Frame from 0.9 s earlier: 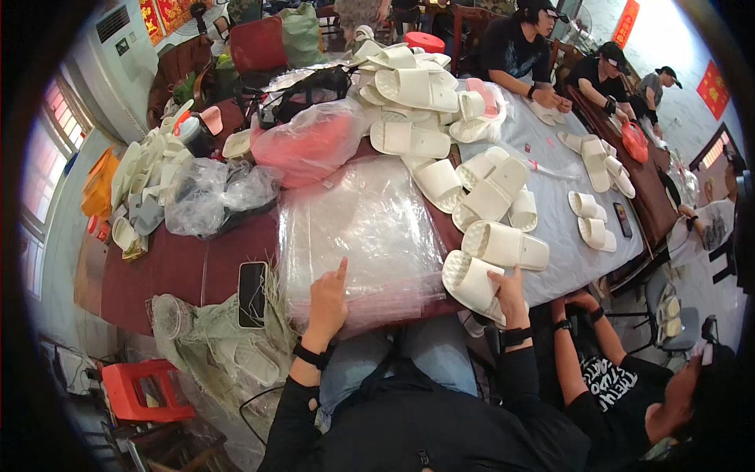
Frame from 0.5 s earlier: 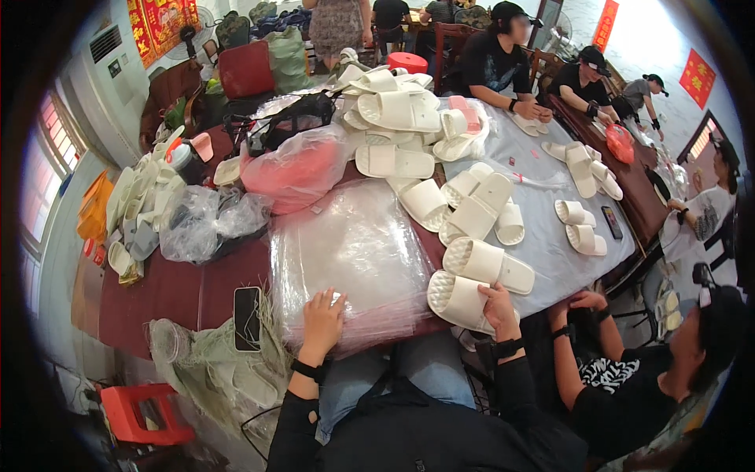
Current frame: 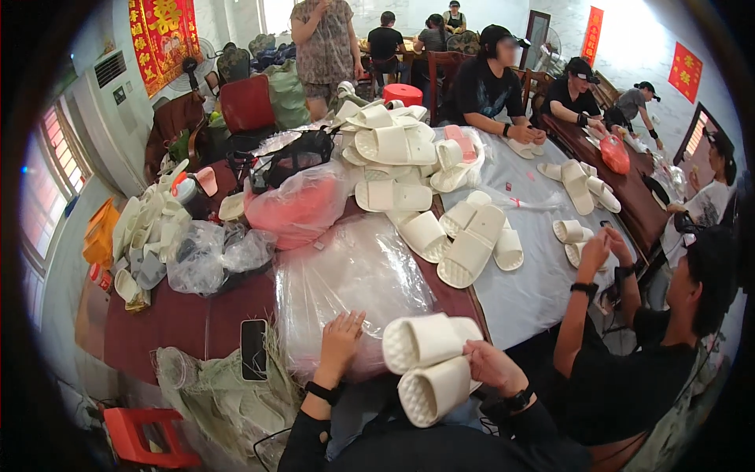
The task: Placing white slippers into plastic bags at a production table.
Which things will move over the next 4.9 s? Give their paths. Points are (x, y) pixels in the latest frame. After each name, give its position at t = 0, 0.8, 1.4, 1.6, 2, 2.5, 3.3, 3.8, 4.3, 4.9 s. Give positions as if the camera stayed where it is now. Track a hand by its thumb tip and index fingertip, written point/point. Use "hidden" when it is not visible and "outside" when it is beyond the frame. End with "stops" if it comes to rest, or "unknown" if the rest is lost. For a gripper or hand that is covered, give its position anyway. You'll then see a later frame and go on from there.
pair of white slippers: (434, 365) (432, 349) (432, 341) (425, 334) (433, 330) (422, 316) (423, 310) (445, 342) (438, 339) (445, 322)
clear plastic bag: (352, 293) (367, 276) (378, 276) (380, 275) (387, 275) (388, 271) (390, 268) (391, 267) (393, 280) (367, 290)
left hand: (361, 331)/(363, 312) (382, 340)/(382, 315) (411, 350)/(412, 324) (414, 357)/(418, 330) (415, 360)/(419, 333) (406, 354)/(418, 330) (409, 354)/(425, 332) (371, 329)/(375, 301) (389, 341)/(395, 310) (392, 352)/(398, 322)
right hand: (473, 340)/(452, 349) (467, 343)/(440, 345) (451, 352)/(430, 332) (443, 354)/(431, 331) (445, 349)/(445, 331) (439, 353)/(429, 324) (450, 325)/(439, 304) (474, 329)/(463, 325) (466, 330)/(452, 330) (475, 323)/(451, 322)

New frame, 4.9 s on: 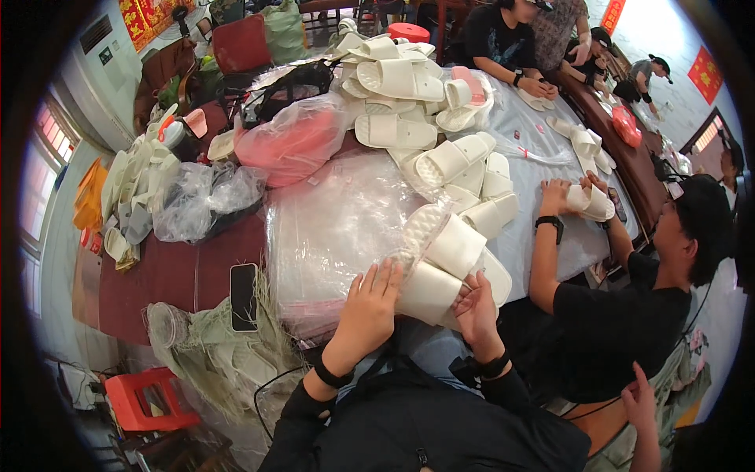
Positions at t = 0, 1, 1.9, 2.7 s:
pair of white slippers: (447, 269) (456, 293) (452, 275) (406, 265)
clear plastic bag: (366, 230) (371, 230) (383, 222) (367, 208)
left hand: (391, 299)/(398, 266) (376, 268)/(378, 241) (405, 303)/(419, 271) (344, 280)/(365, 272)
right hand: (479, 273)/(453, 269) (502, 286)/(477, 284) (484, 287)/(462, 282) (409, 283)/(401, 261)

